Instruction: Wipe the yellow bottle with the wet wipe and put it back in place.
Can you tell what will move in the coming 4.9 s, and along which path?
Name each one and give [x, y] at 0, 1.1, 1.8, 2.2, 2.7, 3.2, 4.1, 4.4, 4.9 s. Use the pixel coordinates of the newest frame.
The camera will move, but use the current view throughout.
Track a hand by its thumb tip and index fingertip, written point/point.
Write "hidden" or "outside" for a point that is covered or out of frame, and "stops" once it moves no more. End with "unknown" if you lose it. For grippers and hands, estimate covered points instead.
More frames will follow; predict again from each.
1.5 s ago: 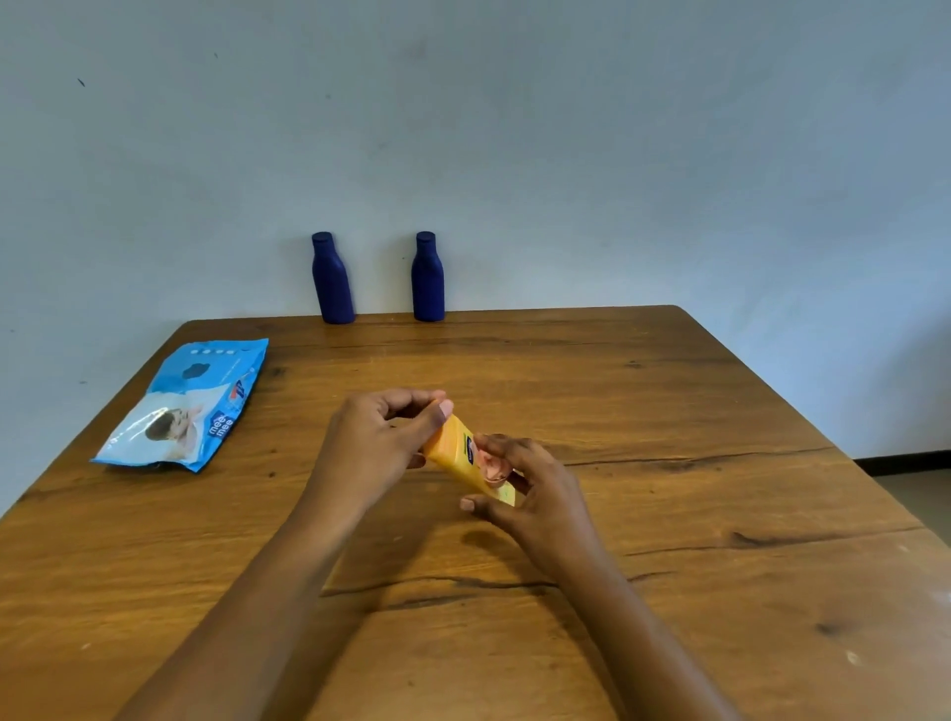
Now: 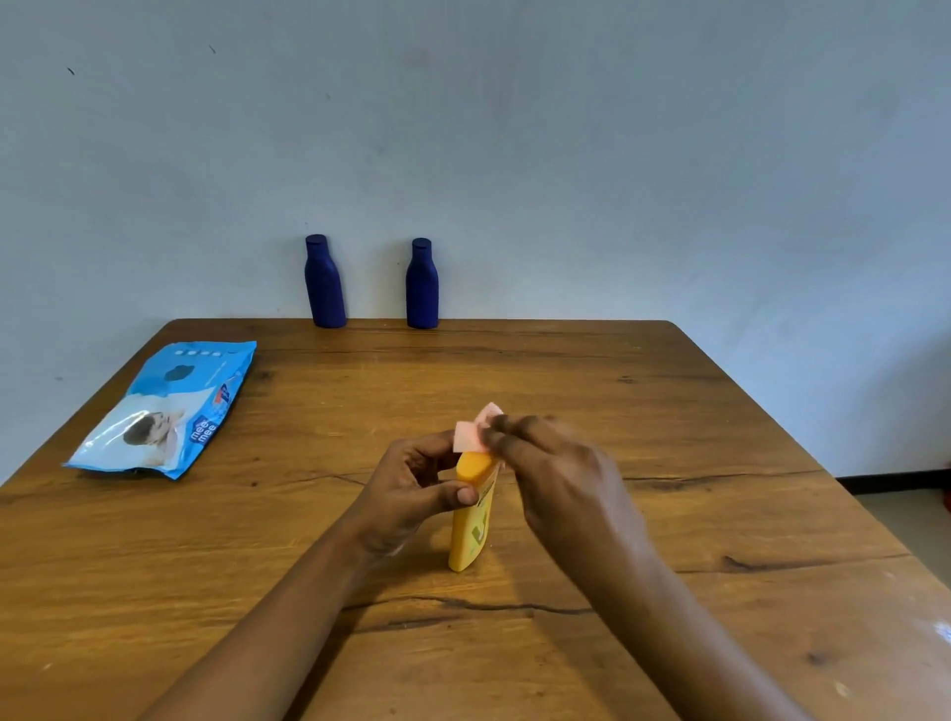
yellow lotion bottle: [474, 508] [477, 517] [473, 535] [451, 493] [456, 504] [438, 496] [467, 483] [426, 544] [419, 558]
pink wet wipe: [477, 430] [483, 439] [477, 460] [519, 387] [477, 406] [522, 423] [521, 444] [521, 457] [524, 470]
left hand: [489, 487]/[501, 451] [491, 488]/[506, 457] [491, 487]/[505, 445] [427, 434]/[470, 426] [432, 439]/[474, 434] [445, 441]/[458, 422] [504, 500]/[464, 403] [454, 466]/[395, 449] [413, 600]/[477, 527]
right hand: [508, 477]/[484, 434] [505, 479]/[483, 436] [493, 509]/[462, 469] [549, 418]/[536, 373] [500, 440]/[490, 403] [544, 449]/[536, 406] [534, 448]/[521, 416] [547, 453]/[528, 419] [556, 466]/[544, 429]

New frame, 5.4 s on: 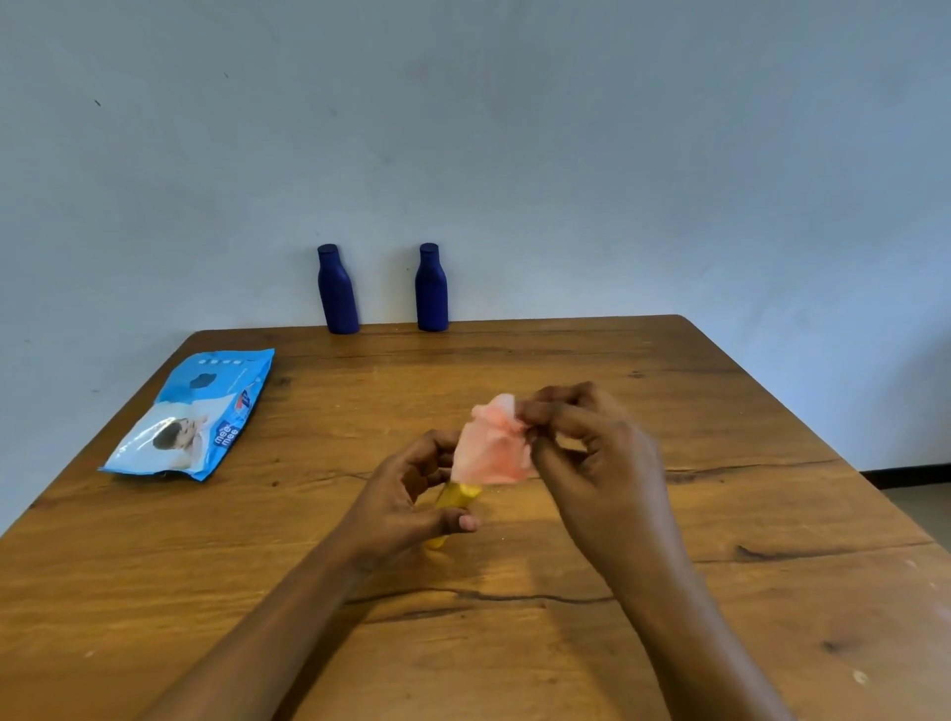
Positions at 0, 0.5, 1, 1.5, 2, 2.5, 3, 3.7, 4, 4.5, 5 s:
yellow lotion bottle: [452, 502] [440, 507] [465, 495] [468, 503] [448, 533] [452, 521] [452, 524] [449, 493] stops
pink wet wipe: [492, 443] [456, 470] [462, 500] [489, 455] [448, 478] [451, 458] [450, 452] [495, 416] [485, 419] [498, 393] [511, 413]
left hand: [491, 524]/[489, 449] [484, 510]/[478, 443] [489, 513]/[494, 455] [490, 507]/[502, 452] [475, 504]/[491, 453] [470, 501]/[490, 448] [469, 513]/[486, 458] [451, 493]/[480, 449] [439, 488]/[475, 445] stops
right hand: [525, 437]/[506, 403] [476, 507]/[462, 462] [483, 517]/[460, 485] [513, 466]/[492, 438] [470, 502]/[450, 468] [472, 476]/[458, 452] [468, 478]/[450, 448] [516, 426]/[502, 405] [497, 439]/[489, 417] [510, 412]/[503, 388] [521, 415]/[506, 395]

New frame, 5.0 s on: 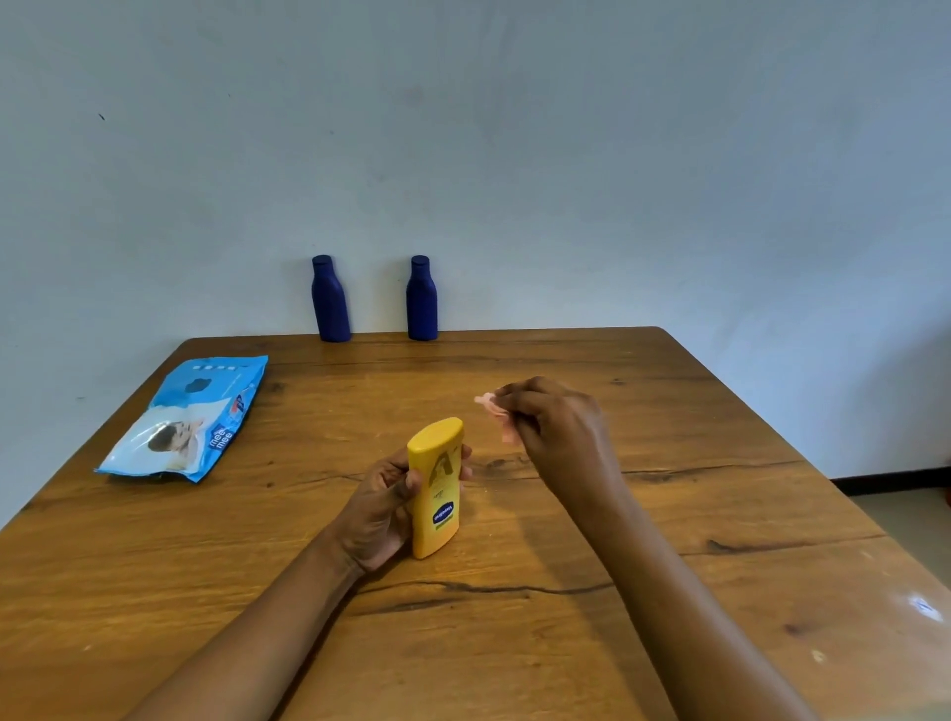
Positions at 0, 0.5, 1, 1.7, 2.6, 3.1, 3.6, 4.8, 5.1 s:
yellow lotion bottle: [435, 489] [404, 513] [418, 520] [441, 465] [521, 309] [511, 297] [499, 304] stops
pink wet wipe: [498, 413] [506, 462] [512, 473] [519, 468] [551, 404] stops
left hand: [434, 481]/[464, 444] [453, 480]/[443, 495] [383, 536]/[408, 456] [414, 417]/[424, 396] [514, 276]/[521, 264] [508, 270]/[512, 257] [494, 277]/[499, 264] stops
right hand: [508, 415]/[494, 396] [520, 458]/[505, 441] [527, 466]/[510, 451] [537, 462]/[521, 445] [561, 401]/[548, 388] [554, 399]/[544, 386] stops

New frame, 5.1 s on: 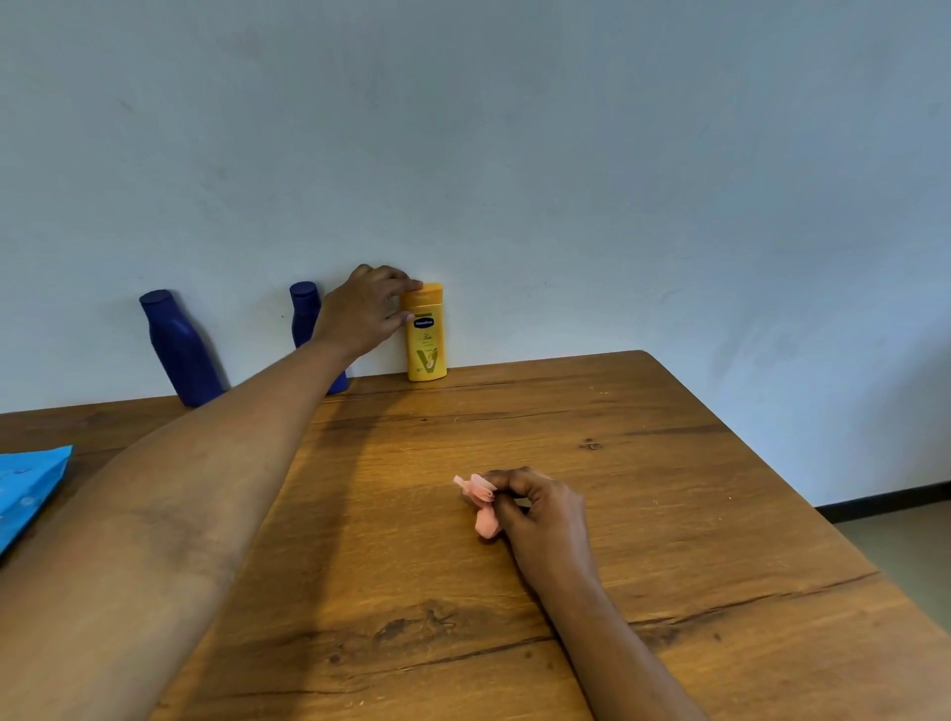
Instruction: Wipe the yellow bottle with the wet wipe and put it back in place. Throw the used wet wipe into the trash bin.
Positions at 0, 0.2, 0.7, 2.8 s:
pink wet wipe: [480, 502] [482, 501] outside outside
left hand: [412, 310]/[413, 282] [406, 317]/[408, 275] outside outside
right hand: [491, 495]/[471, 481] [493, 492]/[475, 476] [328, 720]/outside outside

